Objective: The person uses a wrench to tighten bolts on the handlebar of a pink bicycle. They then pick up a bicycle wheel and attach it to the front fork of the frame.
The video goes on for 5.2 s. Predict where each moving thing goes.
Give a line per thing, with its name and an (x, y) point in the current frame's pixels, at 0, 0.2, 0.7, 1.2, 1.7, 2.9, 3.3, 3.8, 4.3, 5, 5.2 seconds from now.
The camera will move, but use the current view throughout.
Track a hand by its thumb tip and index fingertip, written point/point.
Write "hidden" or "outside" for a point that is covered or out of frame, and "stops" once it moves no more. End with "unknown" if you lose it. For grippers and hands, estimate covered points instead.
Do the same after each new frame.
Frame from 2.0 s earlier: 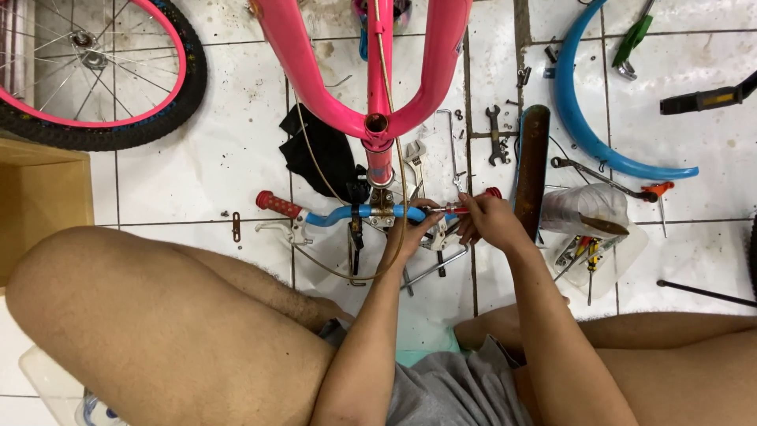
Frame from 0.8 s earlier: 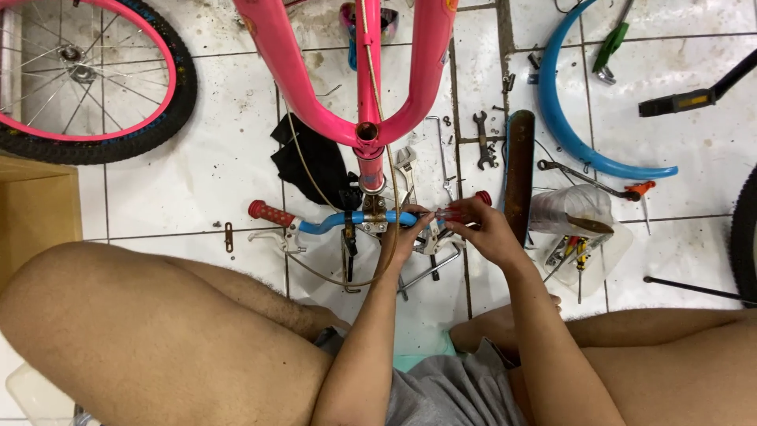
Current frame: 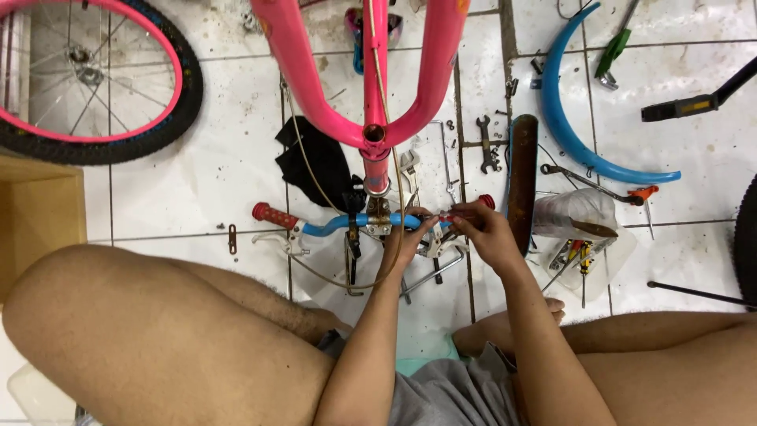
right hand: (452, 220)/(453, 207) (455, 211)/(454, 211) (459, 216)/(462, 207) (459, 212)/(465, 198) (460, 199)/(457, 223) (462, 200)/(460, 224) (462, 220)/(458, 211) (453, 233)/(453, 228) (448, 214)/(449, 211) (459, 207)/(458, 215) (456, 206)/(455, 223)

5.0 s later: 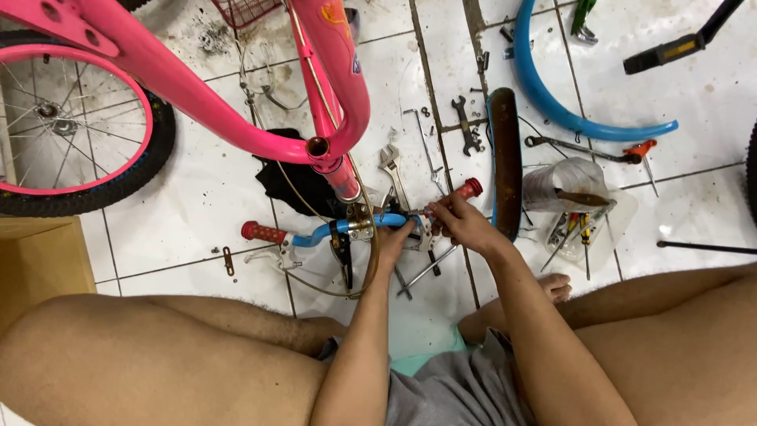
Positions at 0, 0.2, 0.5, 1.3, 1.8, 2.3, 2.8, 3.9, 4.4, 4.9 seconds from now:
right hand: (433, 204)/(437, 211) (432, 202)/(435, 218) (426, 200)/(431, 201) (430, 214)/(436, 217) (430, 205)/(430, 231) (435, 220)/(438, 210) (434, 220)/(438, 209) (432, 209)/(434, 217) (428, 219)/(433, 215) (432, 205)/(433, 239)

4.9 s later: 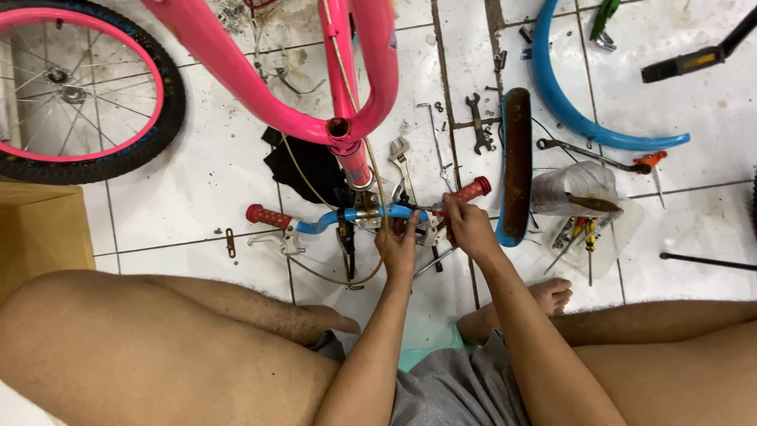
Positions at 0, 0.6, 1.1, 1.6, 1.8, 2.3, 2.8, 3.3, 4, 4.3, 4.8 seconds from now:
right hand: (444, 196)/(442, 230) (438, 208)/(441, 207) (439, 207)/(439, 219) (435, 213)/(441, 207) (434, 218)/(438, 216) (433, 204)/(433, 227) (434, 220)/(432, 221) (430, 209)/(433, 219) (440, 207)/(437, 213) (439, 205)/(438, 216) (431, 220)/(436, 219)

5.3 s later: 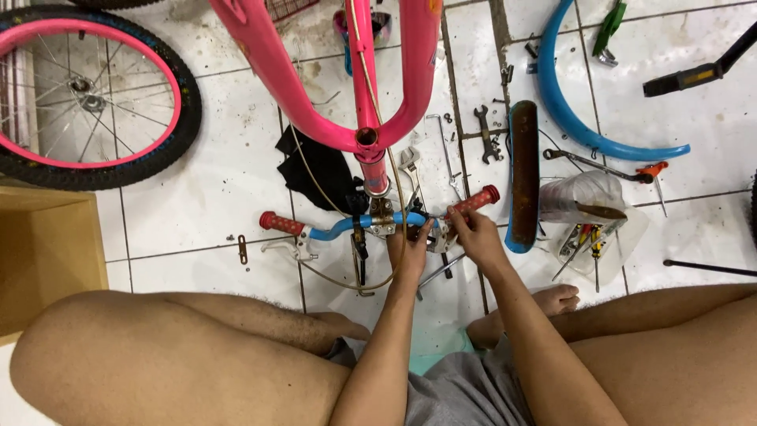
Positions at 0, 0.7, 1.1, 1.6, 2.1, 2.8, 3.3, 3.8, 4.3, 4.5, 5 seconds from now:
left hand: (430, 220)/(419, 223) (407, 214)/(416, 215) (411, 210)/(417, 205) (403, 213)/(412, 209) (407, 208)/(421, 208) (404, 213)/(417, 209) (405, 210)/(419, 207) (404, 212)/(417, 207) (406, 210)/(421, 207) (409, 210)/(426, 211) (406, 211)/(417, 204)
right hand: (443, 210)/(448, 227) (464, 211)/(457, 225) (462, 208)/(456, 220) (455, 207)/(453, 220) (453, 202)/(453, 221) (449, 210)/(453, 206) (457, 198)/(455, 217) (459, 207)/(461, 204) (459, 189)/(457, 204) (458, 199)/(457, 197) (454, 208)/(456, 230)

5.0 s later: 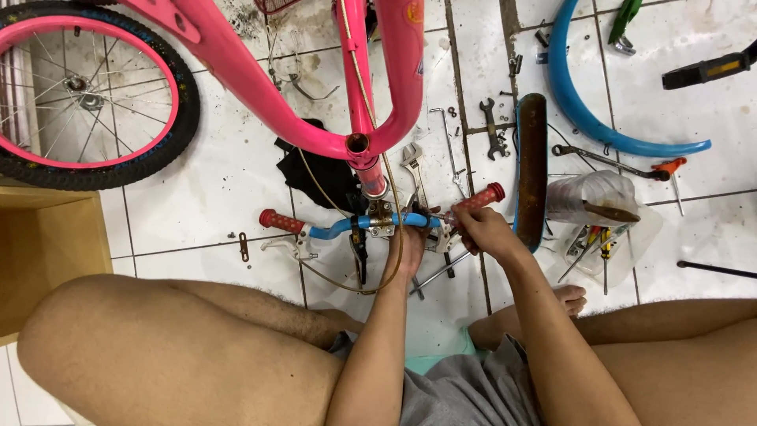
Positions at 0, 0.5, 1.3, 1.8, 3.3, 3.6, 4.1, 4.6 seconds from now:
left hand: (406, 210)/(418, 204) (404, 208)/(415, 211) (405, 206)/(417, 209) (408, 211)/(412, 208) (433, 225)/(425, 224) stops
right hand: (454, 211)/(457, 233) (458, 211)/(460, 202) (456, 206)/(455, 238) (457, 210)/(459, 201) (457, 216)/(457, 211) (463, 208)/(460, 217) (460, 219)/(461, 206) (459, 219)/(462, 210)

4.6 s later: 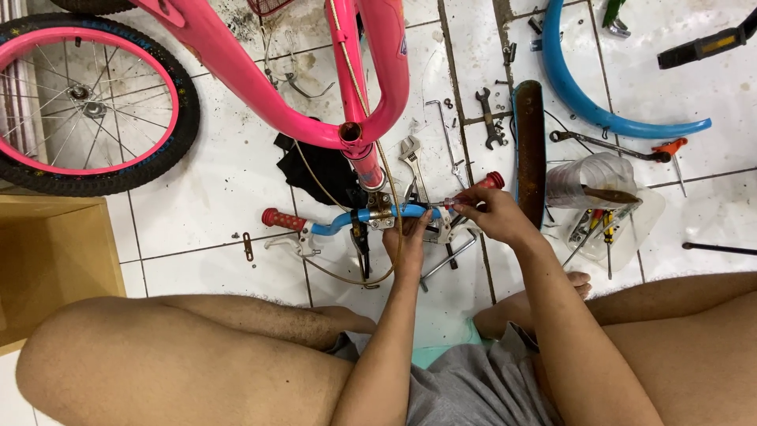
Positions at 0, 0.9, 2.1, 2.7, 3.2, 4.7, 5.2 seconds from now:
red-handled screwdriver: (452, 202) (454, 202) (448, 202) (453, 200) (467, 196) (471, 206) (469, 214)
left hand: (433, 213)/(425, 216) (433, 211)/(427, 218) (431, 212)/(423, 218) (436, 203)/(409, 196) (437, 210)/(408, 197) (431, 207)/(413, 206) (423, 242)/(411, 223)
right hand: (456, 207)/(458, 198) (456, 206)/(457, 193) (450, 207)/(453, 197) (456, 191)/(459, 202) (470, 186)/(475, 190) (457, 207)/(475, 200) (470, 224)/(476, 209)

